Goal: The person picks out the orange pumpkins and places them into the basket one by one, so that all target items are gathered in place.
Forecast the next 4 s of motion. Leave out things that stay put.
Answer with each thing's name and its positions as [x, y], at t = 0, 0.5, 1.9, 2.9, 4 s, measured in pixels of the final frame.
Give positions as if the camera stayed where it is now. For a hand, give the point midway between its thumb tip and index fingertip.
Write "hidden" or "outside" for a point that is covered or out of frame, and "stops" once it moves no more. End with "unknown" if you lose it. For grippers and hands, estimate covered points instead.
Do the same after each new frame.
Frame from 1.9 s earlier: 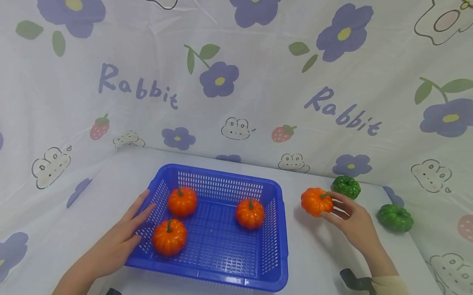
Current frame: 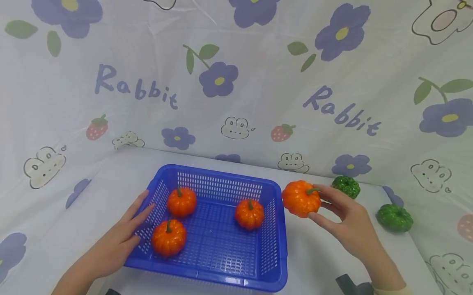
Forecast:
small orange pumpkin: [301, 199] [294, 204] [269, 224] [254, 240] [245, 257]
right hand: [307, 195] [300, 198] [276, 216] [261, 229] [253, 245]

